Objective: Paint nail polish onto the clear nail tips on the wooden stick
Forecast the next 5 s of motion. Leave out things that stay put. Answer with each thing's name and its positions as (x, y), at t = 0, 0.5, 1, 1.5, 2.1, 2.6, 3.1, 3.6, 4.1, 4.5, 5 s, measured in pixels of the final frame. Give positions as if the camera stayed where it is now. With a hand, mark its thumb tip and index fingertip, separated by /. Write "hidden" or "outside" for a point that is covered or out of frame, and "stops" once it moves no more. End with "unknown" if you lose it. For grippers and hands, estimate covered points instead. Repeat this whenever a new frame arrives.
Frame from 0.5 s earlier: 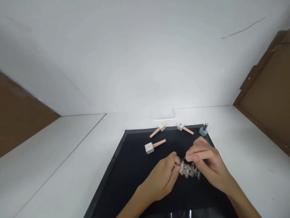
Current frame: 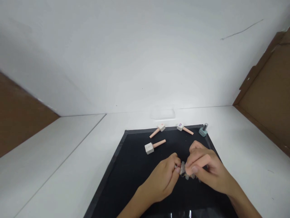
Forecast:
nail polish brush with pink handle: (197, 165) (199, 161) (199, 155) (198, 155) (199, 154) (197, 158) (197, 164) (198, 164) (198, 163) (197, 162) (199, 158)
right hand: (192, 162)/(191, 176) (190, 160)/(189, 173) (194, 156)/(191, 166) (195, 156)/(192, 165) (194, 157)/(192, 165) (193, 159)/(190, 166) (193, 163)/(189, 171) (188, 164)/(186, 180) (189, 162)/(188, 177) (190, 159)/(188, 174) (192, 157)/(187, 170)

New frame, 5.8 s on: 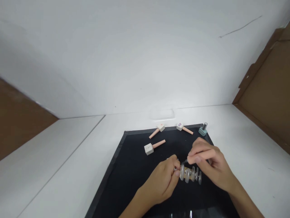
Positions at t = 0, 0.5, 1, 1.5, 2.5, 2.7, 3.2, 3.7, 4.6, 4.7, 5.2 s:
wooden stick with clear nail tips: (191, 174) (190, 176) (190, 176) (191, 186) (193, 197) (193, 198) (191, 198) (191, 198) (184, 166) (182, 161) (184, 157)
nail polish brush with pink handle: (200, 156) (199, 166) (197, 164) (198, 158) (198, 155) (196, 160) (199, 160) (197, 157) (210, 137) (203, 139) (199, 141)
left hand: (177, 168)/(178, 176) (178, 168)/(178, 176) (177, 168)/(179, 176) (177, 169)/(177, 178) (174, 168)/(175, 179) (174, 169)/(175, 179) (173, 169)/(174, 180) (173, 168)/(175, 179) (165, 154)/(168, 157) (164, 154)/(166, 154) (163, 159)/(167, 160)
right hand: (194, 158)/(191, 171) (190, 166)/(187, 180) (189, 163)/(189, 179) (193, 161)/(186, 171) (196, 160)/(187, 164) (194, 161)/(186, 168) (197, 161)/(189, 168) (195, 161)/(187, 168) (206, 136)/(197, 137) (201, 136)/(194, 139) (199, 137)/(190, 140)

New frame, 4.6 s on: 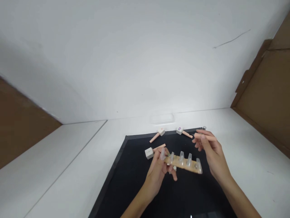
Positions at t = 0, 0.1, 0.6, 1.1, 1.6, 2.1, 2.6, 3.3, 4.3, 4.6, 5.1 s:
wooden stick with clear nail tips: (182, 163) (180, 158) (182, 155) (182, 156) (177, 160) (179, 167) (175, 170) (169, 170) (172, 172) stops
nail polish brush with pink handle: (204, 137) (198, 139) (194, 141) (194, 142) (190, 144) (189, 145) (194, 141) (203, 151) (196, 154) stops
left hand: (165, 152)/(168, 156) (164, 152)/(167, 153) (163, 157)/(167, 159) (160, 160)/(166, 164) (175, 167)/(172, 158) (181, 170)/(179, 170) (177, 168)/(176, 175) (178, 168)/(175, 175) (178, 172)/(178, 177) stops
right hand: (200, 136)/(193, 138) (196, 136)/(191, 139) (193, 137)/(187, 140) (192, 139)/(188, 140) (187, 143)/(183, 143) (186, 143)/(182, 145) (189, 139)/(186, 142) (201, 153)/(194, 148) (193, 159)/(186, 161) (193, 159)/(187, 162) (192, 155)/(189, 161)

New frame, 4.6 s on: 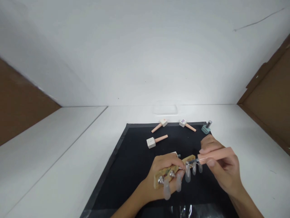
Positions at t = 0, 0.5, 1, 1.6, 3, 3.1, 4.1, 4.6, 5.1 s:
wooden stick with clear nail tips: (177, 170) (177, 171) (181, 166) (181, 167) (188, 179) (188, 179) (189, 178) (181, 164) (175, 158)
nail polish brush with pink handle: (213, 156) (210, 154) (213, 136) (204, 144) (209, 163) (209, 163) (208, 163) (212, 136) (209, 144)
left hand: (183, 171)/(183, 176) (185, 172)/(182, 176) (182, 171)/(180, 169) (185, 173)/(182, 165) (187, 183)/(186, 176) (188, 182)/(187, 177) (189, 182)/(188, 177) (179, 166)/(182, 164) (178, 159)/(176, 154)
right hand: (208, 160)/(200, 163) (206, 155)/(202, 162) (211, 133)/(205, 134) (201, 141)/(194, 141) (209, 173)/(193, 169) (208, 173)/(193, 170) (207, 172)/(193, 172) (209, 134)/(202, 133) (199, 144)/(194, 140)

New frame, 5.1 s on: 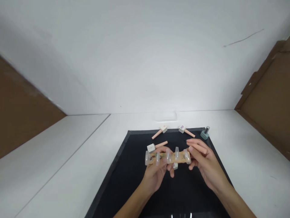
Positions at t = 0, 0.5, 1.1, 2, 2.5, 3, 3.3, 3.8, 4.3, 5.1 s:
wooden stick with clear nail tips: (168, 158) (159, 164) (154, 167) (158, 167) stops
nail polish brush with pink handle: (196, 146) (190, 149) (189, 147) (196, 162) (195, 160) (194, 163) (195, 162) (194, 157) (191, 161) (192, 165)
left hand: (170, 158)/(170, 155) (175, 173)/(175, 161) (172, 177)/(172, 173) (175, 179)/(174, 174) (176, 179)/(175, 173) (178, 178)/(176, 173) (179, 178)/(176, 173) (176, 179)/(175, 173) (174, 177)/(174, 172) (176, 178)/(175, 173)
right hand: (187, 146)/(186, 143) (180, 151)/(179, 148) (184, 149)/(179, 145) (194, 166)/(181, 173) (193, 163)/(180, 169) (193, 166)/(178, 169) (193, 165)/(178, 167) (192, 162)/(177, 165) (191, 164)/(177, 168) (191, 165)/(178, 178)

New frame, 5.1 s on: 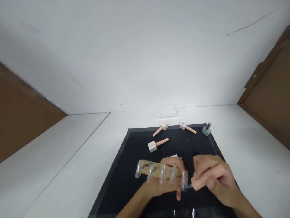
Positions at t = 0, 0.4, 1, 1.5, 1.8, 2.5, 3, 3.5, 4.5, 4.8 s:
wooden stick with clear nail tips: (163, 171) (163, 177) (168, 175) (168, 175) (169, 175) (168, 175) (169, 175) (167, 175) (161, 171) (159, 170)
nail polish brush with pink handle: (206, 177) (208, 171) (207, 177) (207, 173) (207, 176) (207, 173) (209, 176) (208, 170) stops
left hand: (184, 187)/(181, 179) (186, 191)/(182, 182) (193, 191)/(186, 183) (198, 192)/(185, 182) (198, 191)/(185, 183) (199, 191)/(186, 182) (199, 192)/(185, 182) (198, 192)/(185, 182) (192, 180)/(180, 174) (189, 179)/(179, 175)
right hand: (206, 179)/(188, 192) (206, 172)/(194, 184) (202, 172)/(204, 196) (200, 169)/(205, 192) (199, 172)/(204, 194) (200, 171)/(203, 194) (201, 173)/(205, 195) (200, 168)/(202, 192) (207, 173)/(195, 185) (208, 176)/(193, 185)

